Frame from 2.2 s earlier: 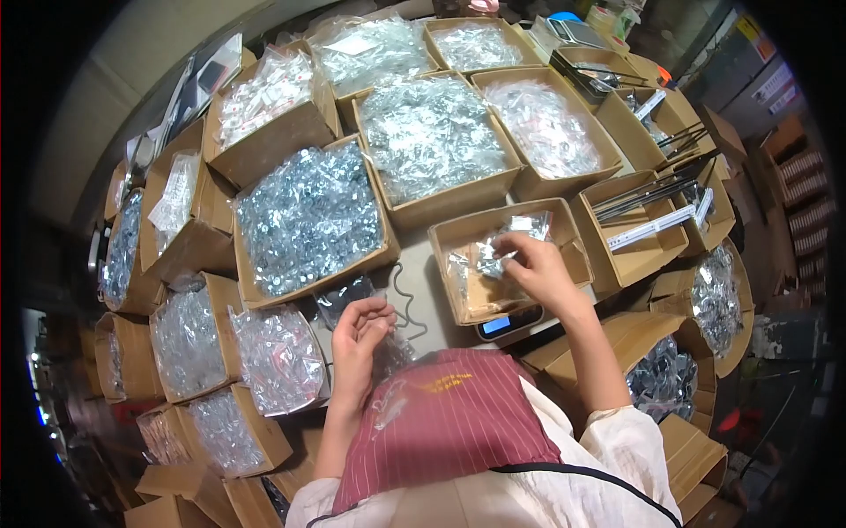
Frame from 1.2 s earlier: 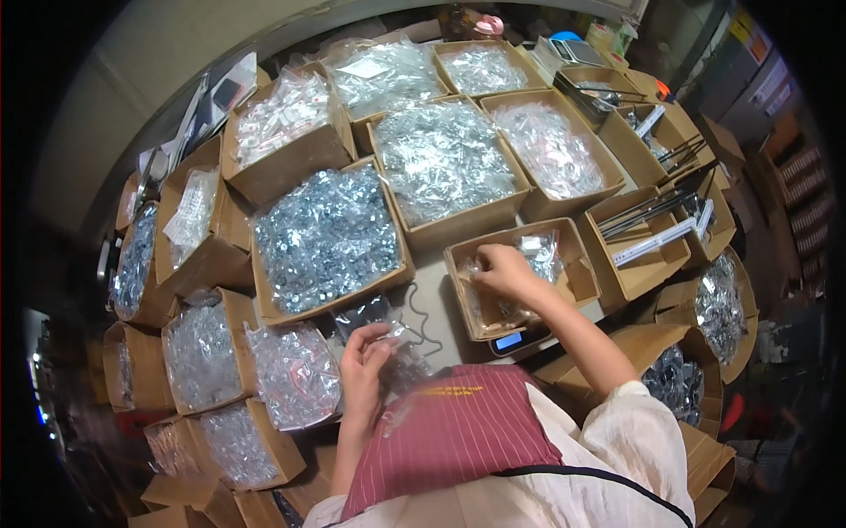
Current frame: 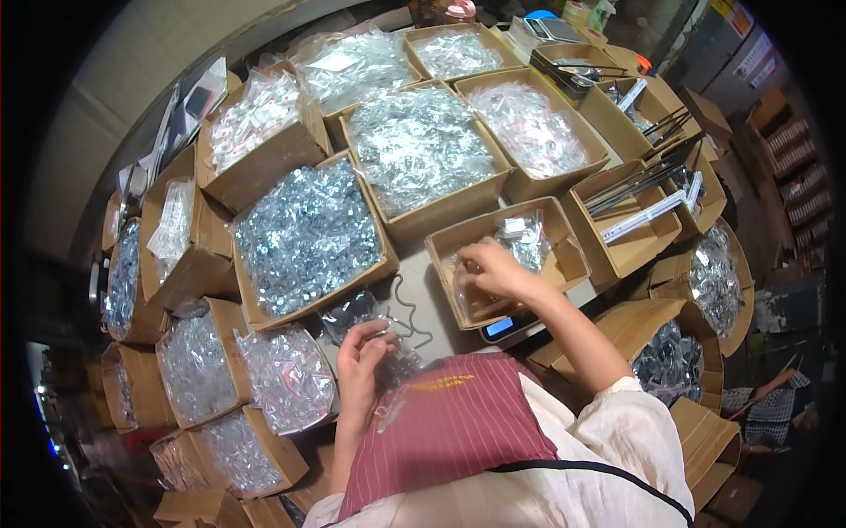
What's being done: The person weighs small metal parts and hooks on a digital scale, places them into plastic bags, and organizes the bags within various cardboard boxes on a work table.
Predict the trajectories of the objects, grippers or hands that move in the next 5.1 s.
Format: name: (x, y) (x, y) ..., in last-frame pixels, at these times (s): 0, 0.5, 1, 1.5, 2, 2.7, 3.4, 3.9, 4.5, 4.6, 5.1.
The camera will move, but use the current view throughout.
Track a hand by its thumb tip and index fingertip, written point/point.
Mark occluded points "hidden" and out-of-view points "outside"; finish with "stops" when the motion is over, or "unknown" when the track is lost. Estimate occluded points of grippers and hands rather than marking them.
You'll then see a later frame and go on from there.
clear bag of wooden dowels: hidden (494, 290) (494, 290) (501, 280) (456, 269) stops
clear bag of silver fasteners: hidden hidden hidden hidden hidden (529, 263) (513, 244) (461, 300) stops
small clear bag of metal discs: (467, 277) (454, 273) (424, 293) (419, 306) (405, 315) (404, 316) (388, 317) (389, 320) (421, 349) (430, 346) (433, 331)
left hand: (383, 342)/(383, 324) (412, 331)/(415, 316) (417, 317)/(418, 310) (408, 311)/(409, 303) (394, 315)/(400, 308) (387, 319)/(393, 309) (378, 320)/(385, 311) (378, 321)/(385, 314) (397, 343)/(420, 330) (414, 344)/(440, 330) (413, 301)/(437, 285)
right hand: (465, 275)/(462, 260) (483, 266)/(491, 263) (533, 236)/(526, 229) (514, 267)/(514, 263) (526, 269)/(516, 251) (524, 279)/(522, 267) (534, 255)/(531, 242) (542, 254)/(559, 247) (548, 265)/(561, 256) (547, 273)/(554, 256) (538, 268)/(528, 244)

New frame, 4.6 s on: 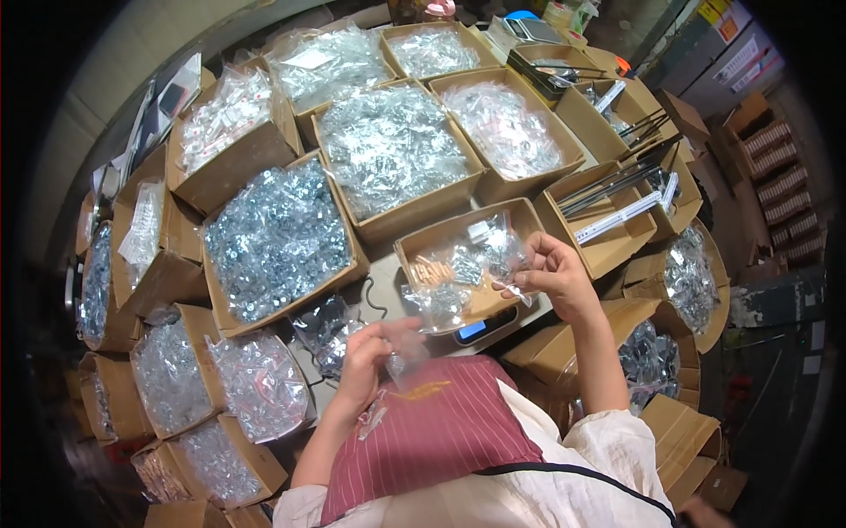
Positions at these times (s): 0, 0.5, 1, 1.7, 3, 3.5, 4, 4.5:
clear bag of small screws: (508, 268) (504, 274) (497, 297) (443, 320) (451, 347) (446, 348) stops
clear bag of silver fasteners: (436, 304) (429, 302) (329, 350) stops
small clear bag of metal discs: (403, 351) (405, 337) (426, 333) (407, 376) (396, 382) (390, 382) stops
left hand: (387, 350)/(413, 335) (385, 306)/(408, 290) (398, 315)/(418, 301) (436, 328)/(436, 323) (429, 328)/(429, 327) (417, 333)/(427, 324) stops
right hand: (521, 277)/(528, 260) (513, 273)/(502, 248) (508, 291)/(506, 282) (476, 336)/(457, 301) (446, 345)/(443, 339) (446, 332)/(446, 340) (446, 322)/(449, 338) (441, 326)/(449, 333)

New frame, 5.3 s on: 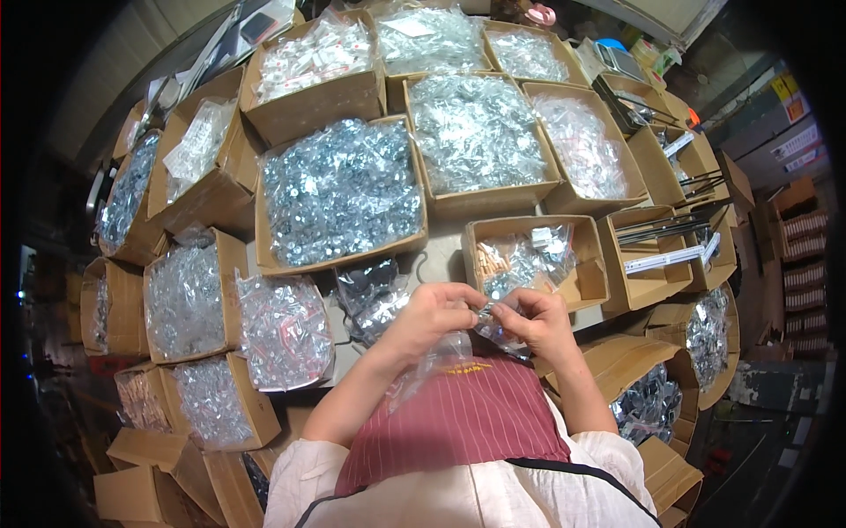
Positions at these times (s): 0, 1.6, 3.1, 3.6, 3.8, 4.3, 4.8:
clear bag of small screws: (497, 330) (490, 295) (476, 323) (475, 304) stops
left hand: (481, 316)/(492, 309) (466, 287)/(474, 281) (470, 303)/(469, 284) (468, 310)/(460, 284) stops
right hand: (497, 312)/(505, 320) (506, 314)/(498, 295) (493, 317)/(496, 312) (509, 305)/(496, 310) (503, 327)/(493, 325) (499, 339)/(485, 325) (496, 343)/(483, 325)

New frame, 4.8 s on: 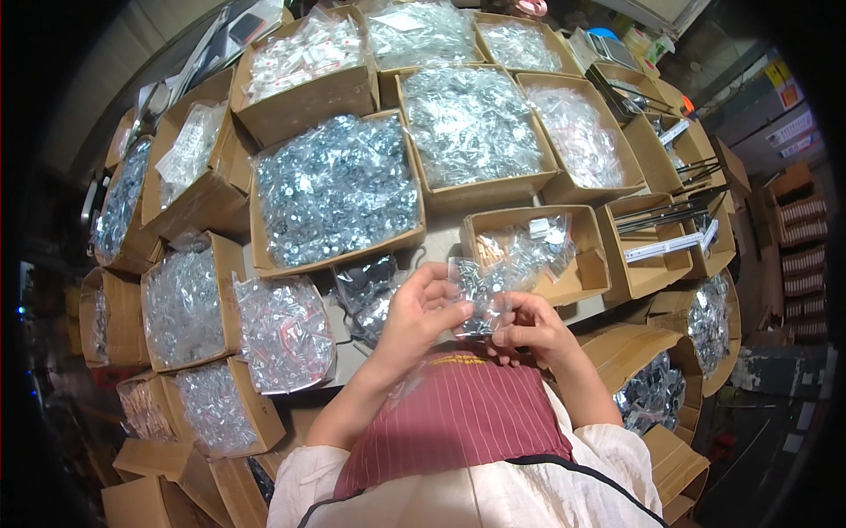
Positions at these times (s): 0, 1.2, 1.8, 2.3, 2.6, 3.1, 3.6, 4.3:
clear bag of small screws: (478, 301) (484, 309) (493, 320) (494, 321) (495, 322) (496, 323) (493, 328) (487, 332)
left hand: (470, 305)/(462, 278) (481, 323)/(470, 289) (482, 329)/(476, 295) unknown
right hand: (500, 336)/(486, 318) (499, 324)/(492, 301) (519, 326)/(498, 301) (512, 326)/(496, 307) (509, 324)/(498, 310) (510, 324)/(499, 308) (510, 329)/(498, 308) (502, 330)/(493, 312)

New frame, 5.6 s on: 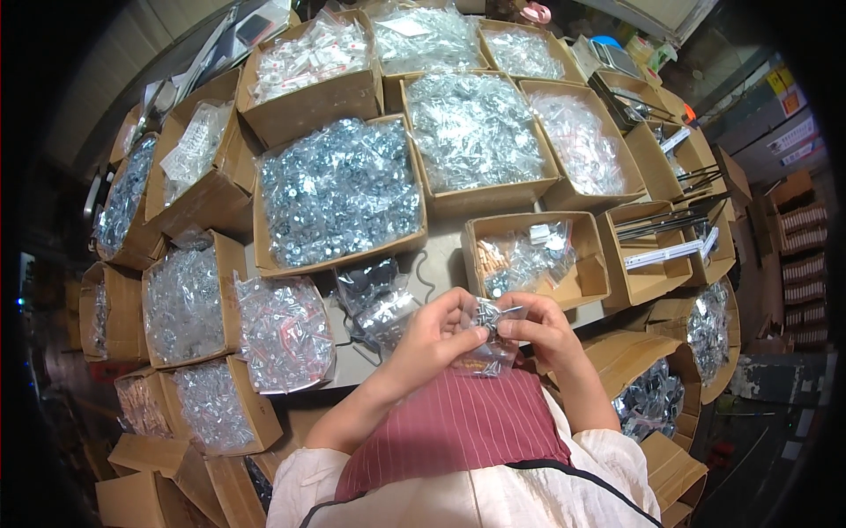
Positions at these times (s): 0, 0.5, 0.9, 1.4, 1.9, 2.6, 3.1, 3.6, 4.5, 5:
clear bag of small screws: (488, 337) (486, 341) (483, 337) (484, 335) (486, 337) (486, 338) (490, 337) (492, 338) (490, 328) (576, 255)
left hand: (485, 334)/(482, 321) (486, 332)/(480, 319) (486, 333)/(481, 320) (487, 333)/(480, 321) (487, 329)/(479, 322) (485, 330)/(479, 324) (485, 330)/(481, 323) (484, 325)/(478, 326) (479, 322)/(478, 316) (449, 293)/(444, 260)
right hand: (505, 331)/(493, 316) (504, 329)/(493, 320) (504, 327)/(494, 323) (502, 327)/(493, 323) (500, 327)/(494, 324) (498, 327)/(493, 326) (498, 328)/(493, 327) (499, 333)/(492, 323) (501, 314)/(498, 323) (577, 264)/(567, 265)

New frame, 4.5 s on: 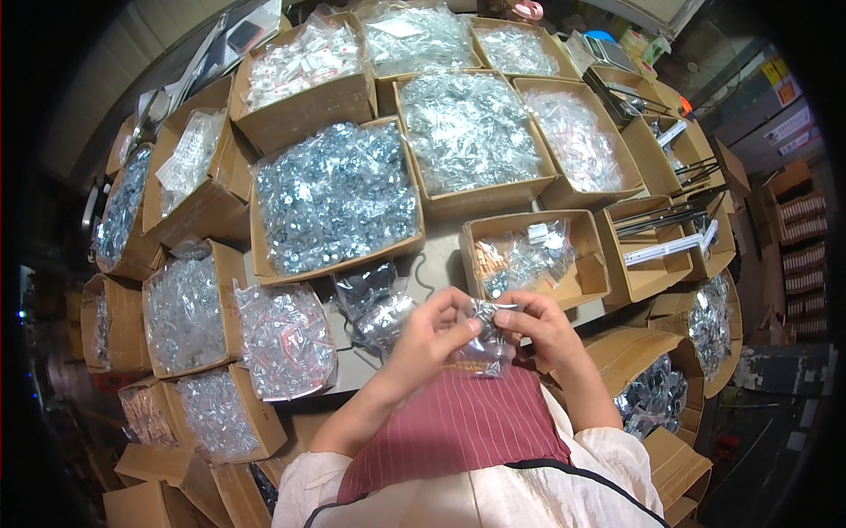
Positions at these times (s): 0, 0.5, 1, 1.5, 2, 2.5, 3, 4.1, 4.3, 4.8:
clear bag of small screws: (485, 338) (566, 271) (512, 292) (512, 292) (512, 292) (512, 292) hidden hidden hidden hidden
zip bag of white plastic parts: (545, 234) (545, 234) (545, 234) (549, 234) (557, 228) (558, 233) (556, 296) (511, 288) (510, 291) (500, 279)
left hand: (478, 325)/(477, 319) (447, 297)/(441, 264) (470, 524)/(540, 70) (531, 460)/(690, 159) (441, 428)/(505, 115) (564, 397)/(663, 176) (529, 328)/(530, 300) (483, 304)/(499, 281) (488, 302)/(502, 288) (485, 293)/(495, 283)
right hand: (500, 316)/(497, 326) (575, 263)/(565, 265) (620, 249)/(623, 229) (563, 241)/(570, 222) (578, 219)/(566, 217) (589, 223)/(570, 220) (586, 287)/(580, 279) (522, 312)/(528, 244) (529, 301)/(523, 248) (526, 287)/(516, 250)

